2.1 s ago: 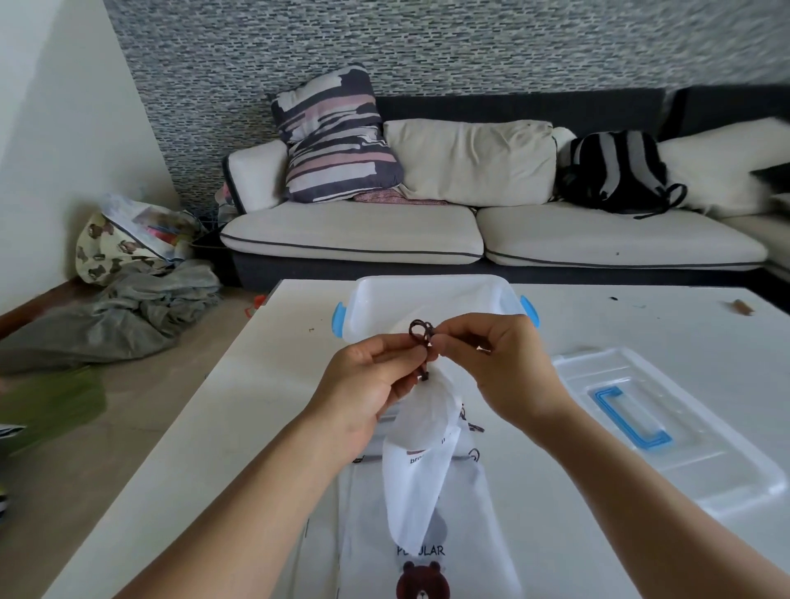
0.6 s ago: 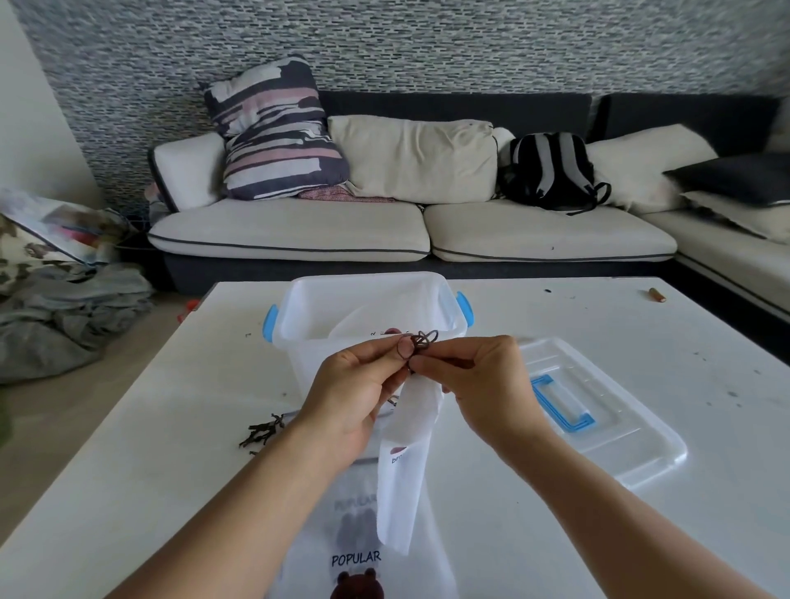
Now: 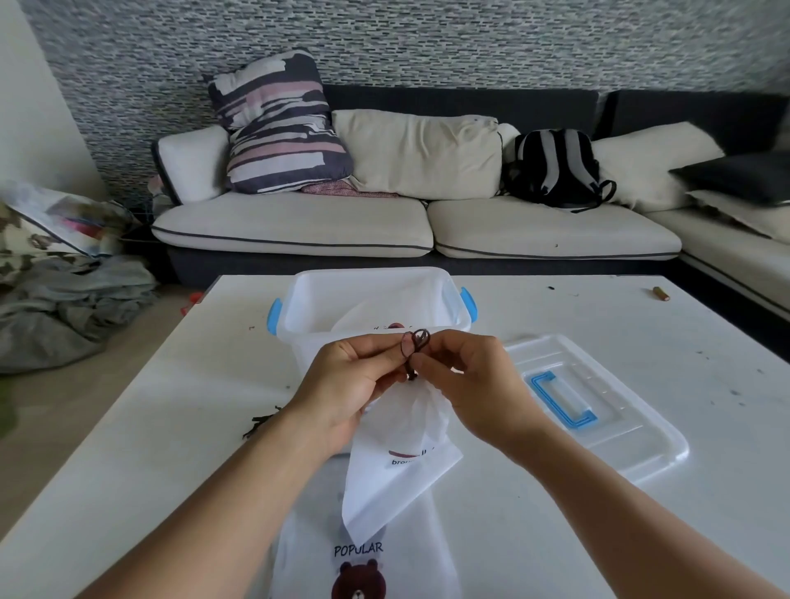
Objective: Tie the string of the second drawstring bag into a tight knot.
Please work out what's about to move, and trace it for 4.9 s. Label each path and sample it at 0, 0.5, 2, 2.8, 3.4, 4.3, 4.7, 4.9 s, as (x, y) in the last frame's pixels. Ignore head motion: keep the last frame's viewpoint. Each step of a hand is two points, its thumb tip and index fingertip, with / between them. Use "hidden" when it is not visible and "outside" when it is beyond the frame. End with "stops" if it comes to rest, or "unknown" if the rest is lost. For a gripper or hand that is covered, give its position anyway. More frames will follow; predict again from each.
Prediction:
translucent white drawstring bag with brown cord: (397, 455) (400, 448) (407, 468) (419, 441) (425, 463) (497, 447) (492, 444) (492, 440)
left hand: (412, 345)/(420, 336) (412, 347)/(419, 338) (422, 345)/(424, 339) (408, 344)/(413, 343) (427, 364)/(432, 358) (411, 344)/(413, 342) (420, 355)/(426, 353) (415, 354)/(421, 356)
right hand: (417, 359)/(414, 371) (424, 346)/(425, 361) (419, 366)/(413, 365) (417, 361)/(412, 364) (423, 386)/(428, 379) (445, 363)/(433, 358) (437, 364)/(432, 354) (445, 348)/(433, 338)

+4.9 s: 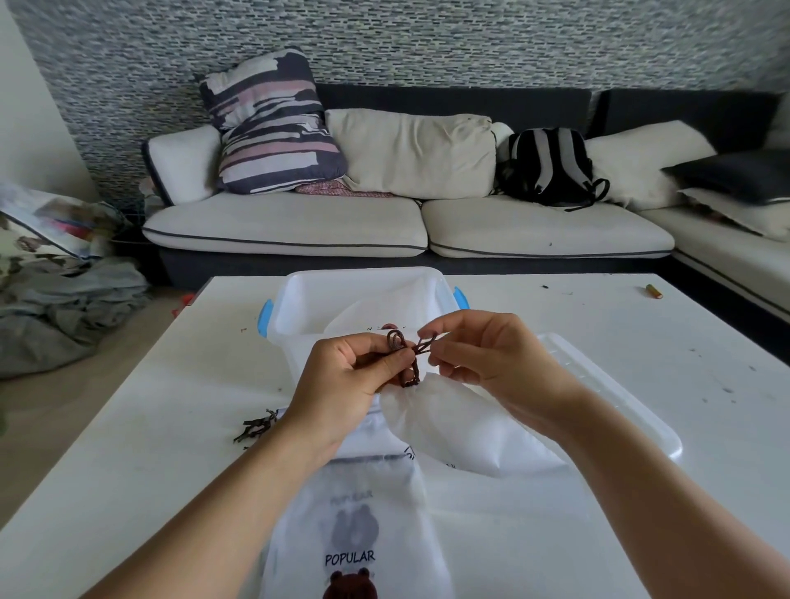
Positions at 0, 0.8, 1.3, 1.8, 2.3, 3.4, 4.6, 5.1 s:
translucent white drawstring bag with brown cord: (484, 442) (484, 447) (493, 472) (485, 467) (453, 495) (465, 477) (469, 469) (467, 425)
left hand: (405, 355)/(412, 358) (407, 354)/(411, 355) (404, 352)/(407, 346) (405, 348)/(406, 348) (414, 352)/(417, 347) (411, 337)/(412, 334) (411, 330)/(410, 321) (413, 331)/(413, 326)
right hand: (436, 349)/(424, 340) (427, 355)/(431, 336) (414, 360)/(425, 347) (402, 367)/(416, 352) (413, 372)/(414, 380) (442, 352)/(405, 354) (428, 358)/(405, 351) (452, 341)/(434, 341)

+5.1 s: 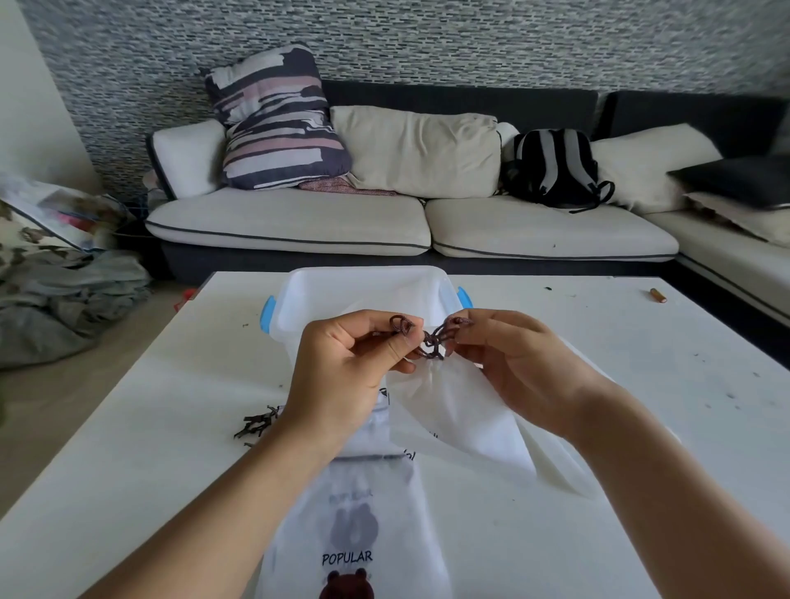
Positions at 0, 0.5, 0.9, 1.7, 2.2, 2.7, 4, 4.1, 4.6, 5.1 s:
translucent white drawstring bag with brown cord: (472, 426) (447, 438) (455, 450) (491, 453) (469, 459) (456, 463) (419, 474) (414, 476) (440, 484) (490, 469)
left hand: (419, 330)/(418, 325) (418, 335)/(421, 326) (414, 333)/(414, 325) (414, 336)/(419, 328) (417, 353)/(428, 347) (397, 329)/(410, 323) (405, 351)/(417, 344) (408, 358)/(417, 347) (402, 345)/(413, 341) (412, 336)/(434, 352)
right hand: (457, 341)/(439, 341) (433, 344)/(411, 349) (435, 361)/(421, 330) (452, 332)/(434, 284) (418, 370)/(409, 362) (428, 339)/(425, 358) (422, 336)/(409, 361) (420, 341)/(412, 369) (422, 334)/(424, 367) (423, 336)/(414, 360)

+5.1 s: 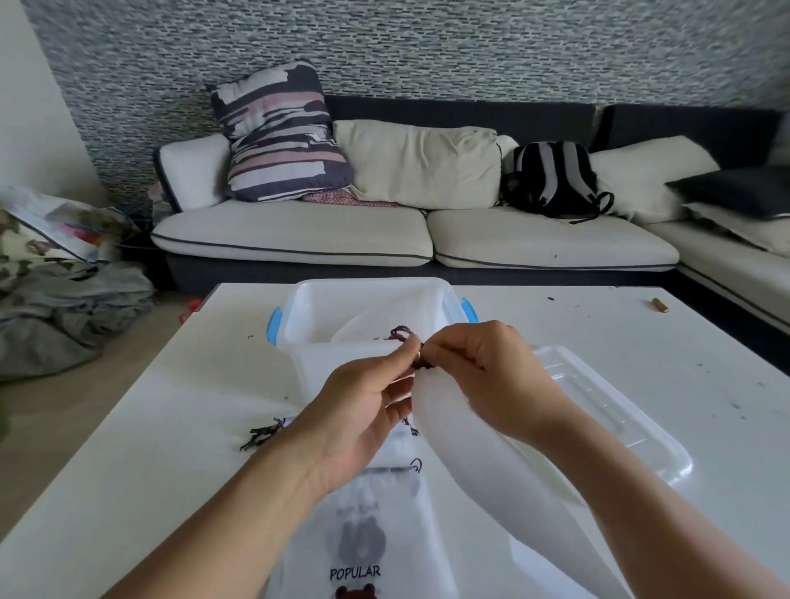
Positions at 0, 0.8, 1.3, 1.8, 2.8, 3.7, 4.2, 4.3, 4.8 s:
translucent white drawstring bag with brown cord: (500, 482) (436, 495) (460, 499) (472, 500) (494, 499) (432, 485) (438, 483) (453, 484) (494, 481)
left hand: (420, 348)/(442, 364) (391, 383)/(382, 390) (380, 369)/(374, 361) (411, 379)/(426, 369) (404, 365)/(426, 368) (405, 361)/(402, 358) (413, 361)/(425, 355) (411, 360)/(426, 353) (399, 367)/(405, 375)
right hand: (431, 349)/(423, 372) (422, 368)/(412, 391) (427, 369)/(421, 394) (422, 365)/(430, 394) (423, 358)/(421, 376) (431, 358)/(413, 380) (430, 353)/(422, 376) (427, 354)/(417, 374) (436, 352)/(424, 359)

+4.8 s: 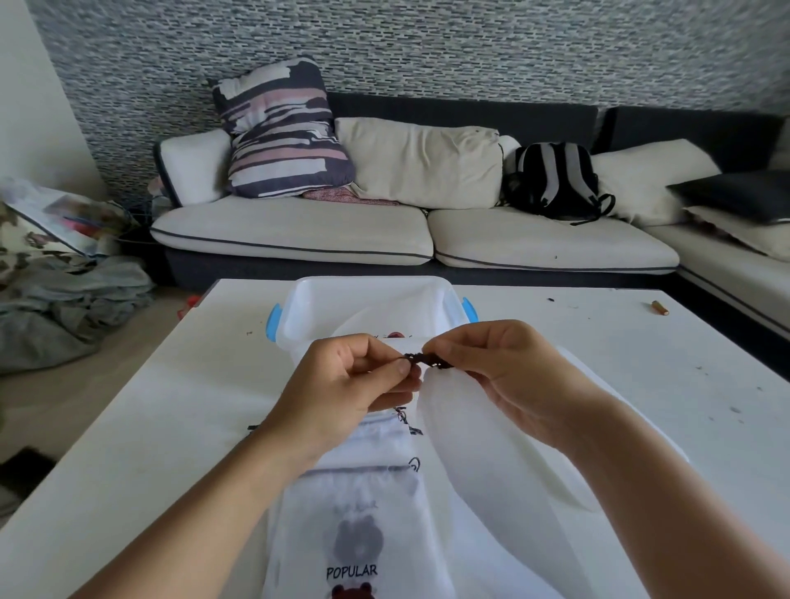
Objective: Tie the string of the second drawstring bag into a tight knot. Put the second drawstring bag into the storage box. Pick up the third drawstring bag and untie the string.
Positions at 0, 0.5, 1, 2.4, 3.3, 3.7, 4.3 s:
translucent white drawstring bag with brown cord: (494, 482) (431, 463) (438, 468) (349, 347) (381, 305) stops
small translucent drawstring bag with bear print: (352, 568) (352, 568) (352, 568) (352, 568) (383, 444) (410, 434) (406, 407)
left hand: (400, 365)/(406, 373) (366, 362)/(369, 366) (369, 362)/(372, 367) (309, 367)/(303, 331) (352, 366)/(334, 371) (348, 309)/(357, 333) (306, 301)/(319, 330)
right hand: (437, 351)/(425, 358) (456, 361)/(443, 332) (459, 364)/(447, 345) (366, 349)/(371, 357) (408, 346)/(425, 352) (470, 330)/(457, 343) (515, 331)/(515, 347)

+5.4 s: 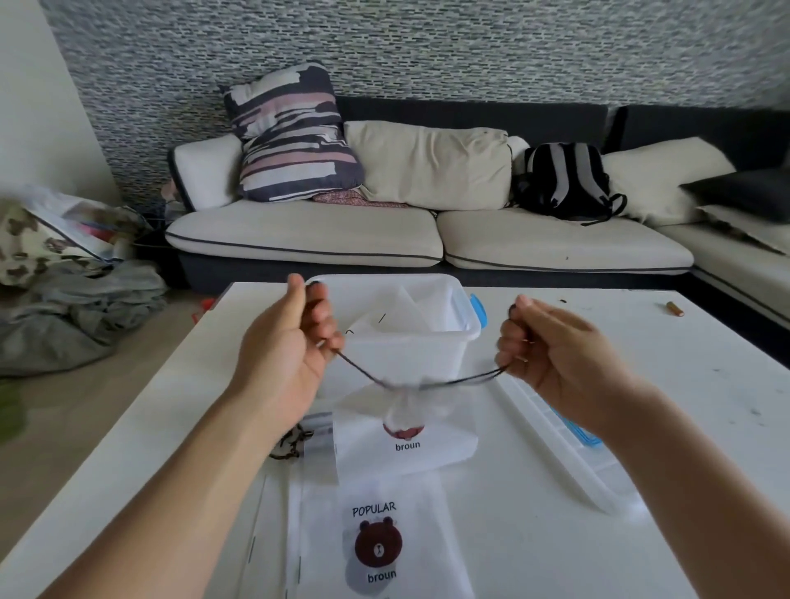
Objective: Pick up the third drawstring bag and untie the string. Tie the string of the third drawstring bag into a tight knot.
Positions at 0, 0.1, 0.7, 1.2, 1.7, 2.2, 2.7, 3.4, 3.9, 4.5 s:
small translucent drawstring bag with bear print: (405, 430) (399, 448) (413, 470) (430, 479) (426, 480) (414, 483) (427, 520) (445, 388) (422, 440) (446, 437)
left hand: (300, 271)/(325, 294) (359, 286)/(388, 289) (412, 336)/(419, 313) (467, 378)/(467, 354) (427, 344)/(443, 344) (409, 331)/(423, 325) (421, 339)/(436, 328) (295, 313)/(308, 322) (331, 312)/(340, 321) (426, 401)/(390, 345)
right hand: (515, 298)/(516, 319) (485, 301)/(476, 326) (472, 316)/(450, 314) (443, 325)/(440, 327) (452, 350)/(440, 361) (436, 374)/(429, 394) (437, 338)/(406, 376) (531, 331)/(512, 303) (419, 428)/(445, 428) (429, 396)/(446, 407)

